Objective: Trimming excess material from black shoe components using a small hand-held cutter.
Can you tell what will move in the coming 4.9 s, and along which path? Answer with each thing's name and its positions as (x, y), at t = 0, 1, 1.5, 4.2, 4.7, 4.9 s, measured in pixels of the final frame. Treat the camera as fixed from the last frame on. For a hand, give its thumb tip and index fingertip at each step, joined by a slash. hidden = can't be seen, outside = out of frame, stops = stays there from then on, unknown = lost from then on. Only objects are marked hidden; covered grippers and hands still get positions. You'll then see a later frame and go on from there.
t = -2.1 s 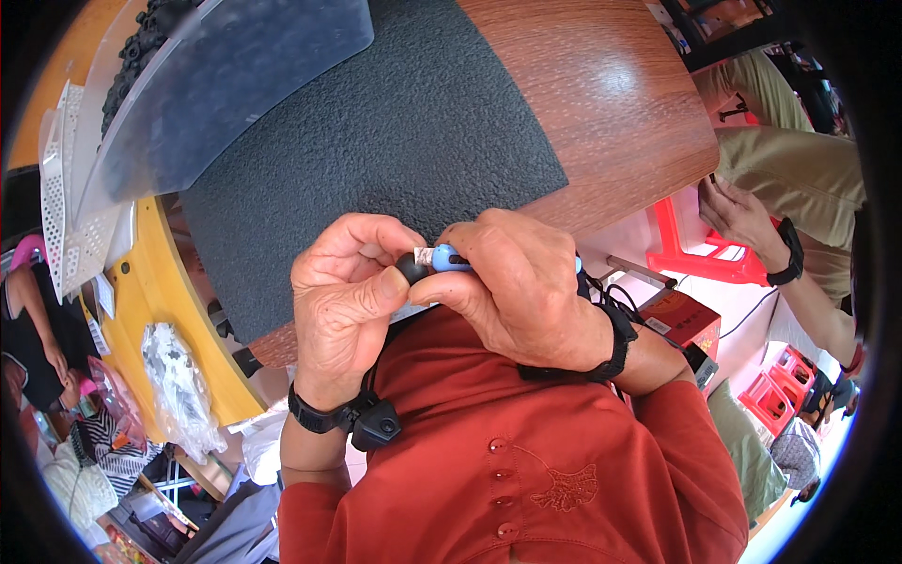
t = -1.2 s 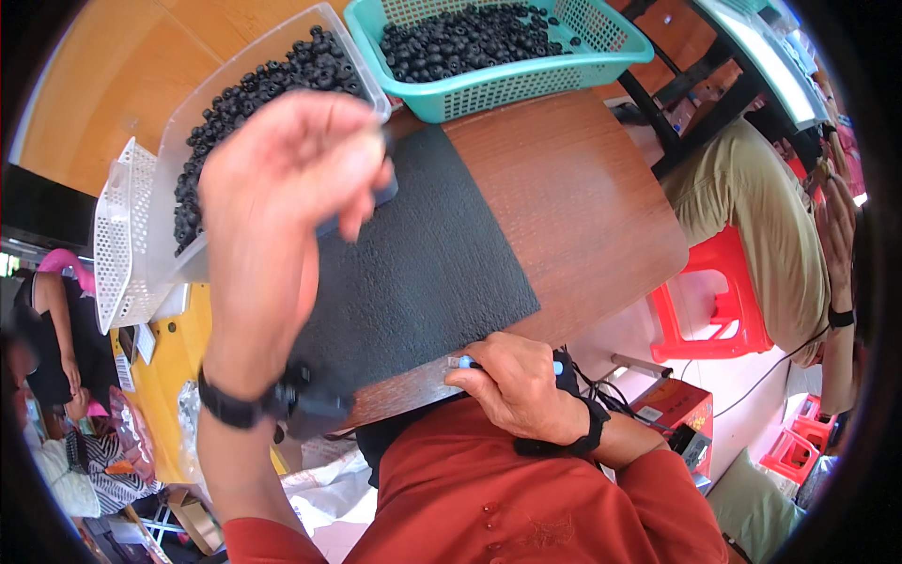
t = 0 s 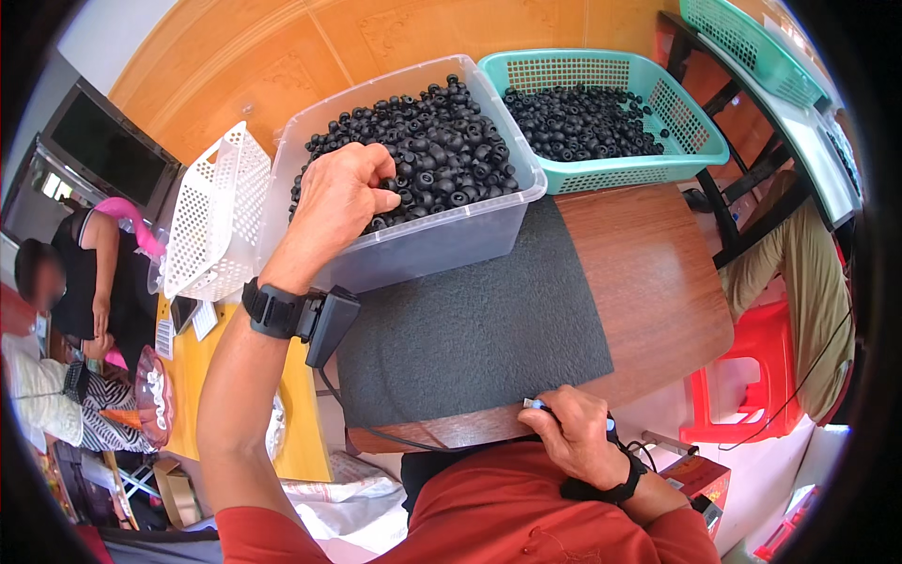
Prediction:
blue hand-held cutter: (540, 405) (531, 395) (527, 395) (580, 386) (563, 387) (554, 393)
round black shoe component: hidden (486, 385) (498, 395) (605, 169) hidden hidden
left hand: (385, 196)/(381, 175) (478, 387)/(492, 369) (485, 393)/(498, 378) (599, 172)/(595, 171) (351, 159)/(351, 146) (350, 179)/(346, 164)
right hand: (523, 416)/(542, 410) (505, 409)/(530, 392) (502, 411)/(528, 390) (561, 394)/(567, 392) (547, 396)/(557, 394) (536, 403)/(549, 400)

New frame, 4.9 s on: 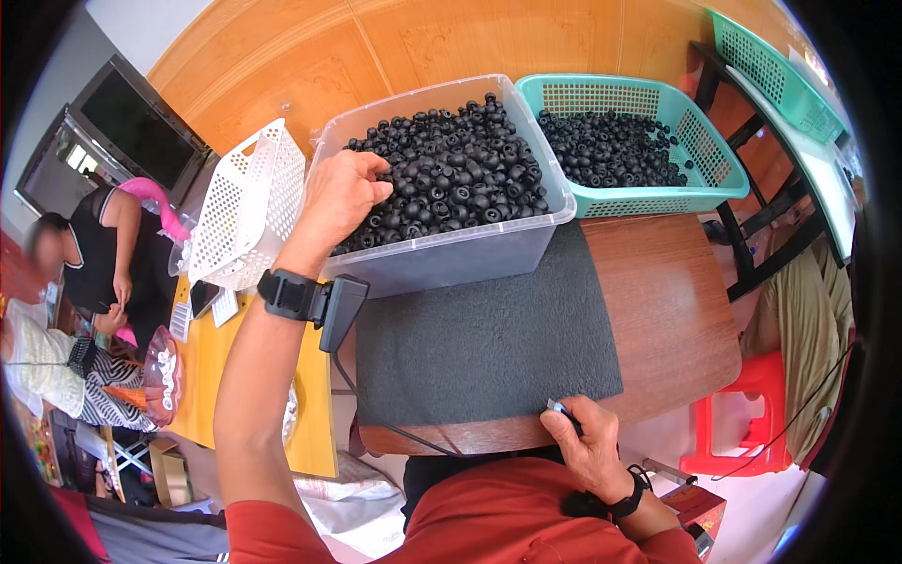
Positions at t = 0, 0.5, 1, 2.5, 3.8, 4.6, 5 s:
blue hand-held cutter: (562, 410) (561, 415) (555, 387) (538, 409) (532, 420) (563, 401) (598, 400)
round black shoe component: hidden (403, 225) (510, 387) (514, 407) (514, 414) (528, 403) (590, 348)
left hand: (384, 187)/(380, 171) (406, 240)/(395, 216) (506, 397)/(508, 379) (511, 418)/(515, 389) (514, 420)/(518, 401) (529, 415)/(532, 391) (598, 354)/(585, 328)
right hand: (545, 419)/(557, 416) (545, 422)/(557, 419) (526, 392)/(538, 385) (517, 422)/(537, 409) (516, 431)/(539, 425) (552, 406)/(553, 405) (580, 405)/(585, 400)

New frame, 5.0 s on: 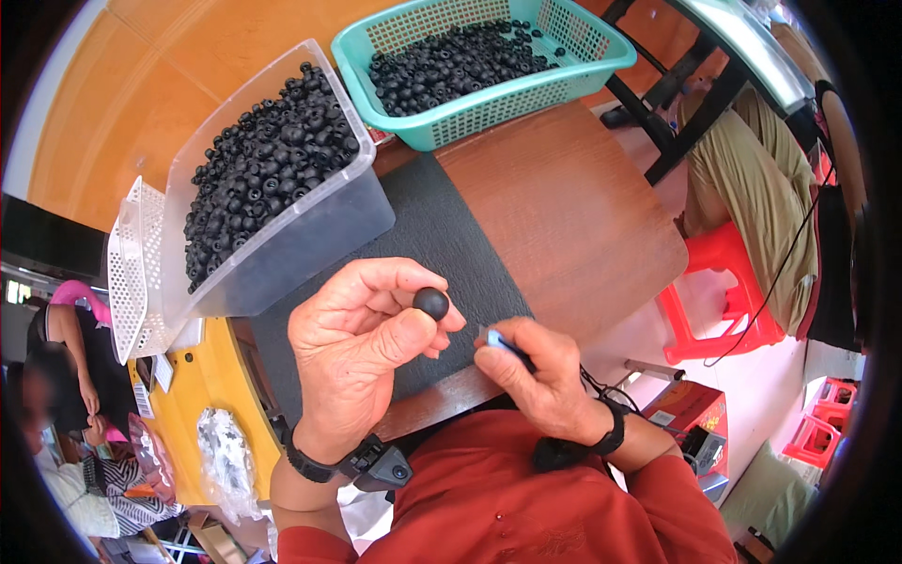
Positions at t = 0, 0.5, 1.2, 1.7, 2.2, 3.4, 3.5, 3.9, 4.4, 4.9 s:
blue hand-held cutter: (502, 344) (474, 335) (463, 341) (467, 338) (462, 346) (482, 350) (485, 352) (493, 358) (471, 362) (476, 373)
round black shoe component: (430, 303) (434, 340) (437, 340) (439, 342) (436, 347) (404, 294) (397, 202) hidden hidden hidden
left hand: (433, 311)/(423, 279) (430, 352)/(431, 317) (436, 350)/(439, 322) (429, 350)/(436, 322) (426, 352)/(441, 332) (400, 297)/(404, 272) (395, 202)/(395, 179) (345, 58)/(330, 35) (220, 225)/(219, 207) (210, 255)/(219, 237)
right hand: (480, 357)/(488, 347) (452, 354)/(467, 338) (451, 355)/(467, 346) (444, 357)/(469, 341) (445, 365)/(472, 349) (462, 370)/(487, 355) (467, 369)/(489, 357) (477, 371)/(492, 364) (457, 377)/(473, 366) (461, 386)/(478, 380)

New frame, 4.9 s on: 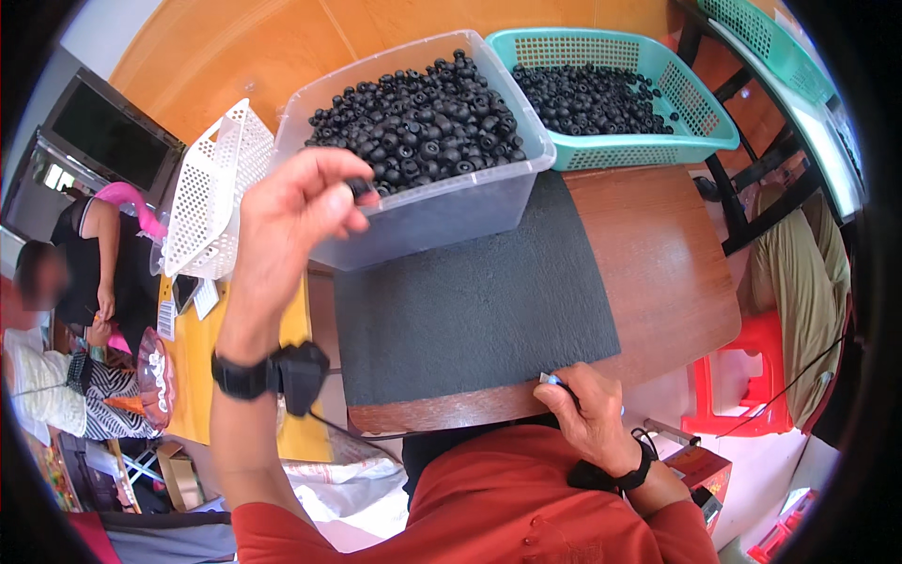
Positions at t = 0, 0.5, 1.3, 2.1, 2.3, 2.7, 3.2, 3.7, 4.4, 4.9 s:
blue hand-held cutter: (555, 381) (545, 365) (532, 369) (527, 374) (525, 377) (520, 382) (538, 377) (533, 378) (549, 376) (559, 368)
round black shoe component: (358, 188) (483, 353) (499, 371) (503, 375) (502, 378) (500, 382) (505, 379) (510, 378) (553, 188) hidden
left hand: (352, 190)/(361, 177) (475, 350)/(485, 327) (495, 377)/(499, 348) (500, 382)/(504, 358) (499, 383)/(505, 361) (499, 387)/(505, 368) (502, 386)/(506, 358) (508, 387)/(509, 360) (560, 192)/(546, 171) (401, 93)/(400, 77)
right hand: (538, 389)/(554, 388) (524, 378)/(545, 369) (507, 389)/(534, 367) (507, 391)/(532, 372) (506, 393)/(533, 380) (507, 396)/(537, 391) (508, 397)/(537, 375) (511, 393)/(537, 377) (534, 391)/(553, 379) (547, 380)/(559, 368)

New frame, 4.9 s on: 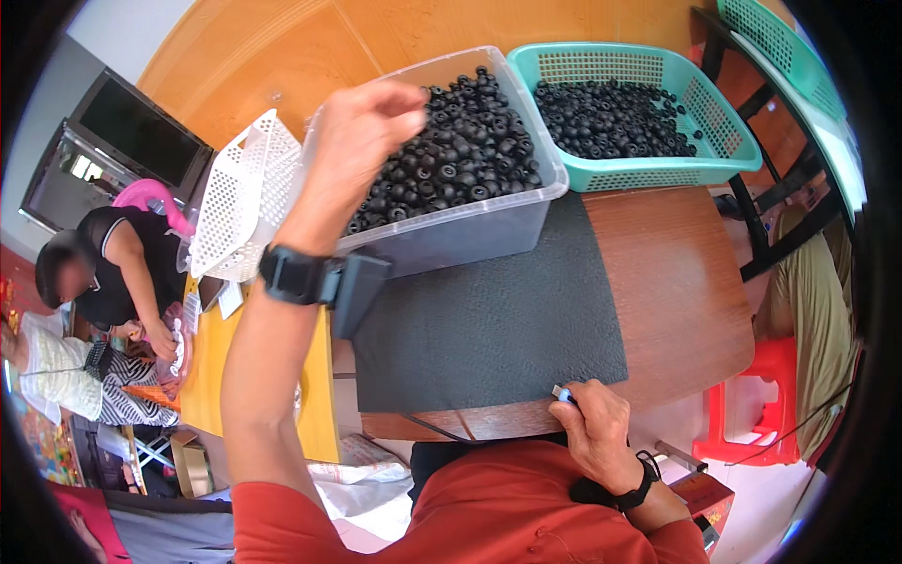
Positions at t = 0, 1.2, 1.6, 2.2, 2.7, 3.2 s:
blue hand-held cutter: (565, 395) (544, 404) (541, 392) (530, 400) (530, 403) (526, 408)
round black shoe component: hidden (401, 288) (478, 379) (503, 399) (507, 402) (506, 407)
left hand: (420, 118)/(420, 100) (399, 292)/(406, 264) (474, 385)/(486, 366) (498, 402)/(507, 380) (503, 408)/(512, 386) (502, 413)/(515, 393)
right hand: (553, 406)/(566, 395) (534, 416)/(547, 403) (530, 403)/(545, 387) (513, 414)/(533, 395) (514, 417)/(535, 403) (513, 422)/(541, 420)

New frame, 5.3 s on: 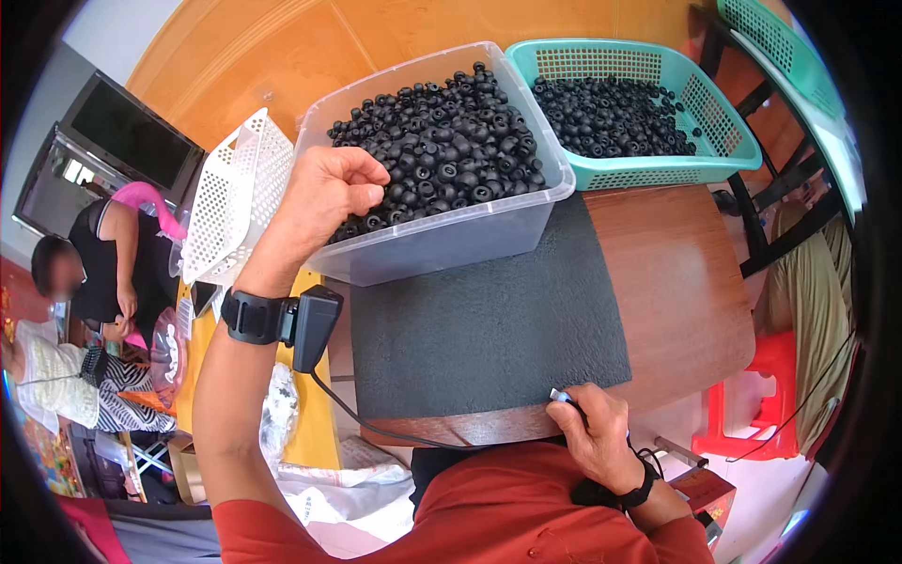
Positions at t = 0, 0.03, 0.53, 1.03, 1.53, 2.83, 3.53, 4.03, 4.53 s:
blue hand-held cutter: (564, 398) (562, 397) (560, 396) (560, 398) (555, 397) (541, 400) stops
round black shoe component: hidden hidden hidden (380, 253) (482, 364) (512, 399) (515, 403) stops
left hand: (381, 185)/(385, 176) (380, 194)/(383, 183) (391, 196)/(379, 188) (377, 254)/(386, 223) (477, 368)/(490, 344) (503, 400)/(514, 385) (508, 404)/(516, 390) (507, 408)/(518, 394) (512, 406)/(522, 395)
right hand: (551, 407)/(563, 403) (551, 406)/(563, 402) (549, 406)/(562, 402) (548, 407)/(561, 403) (540, 408)/(556, 403) (521, 413)/(546, 406) (520, 417)/(541, 407) (524, 414)/(546, 417) (524, 417)/(551, 422)

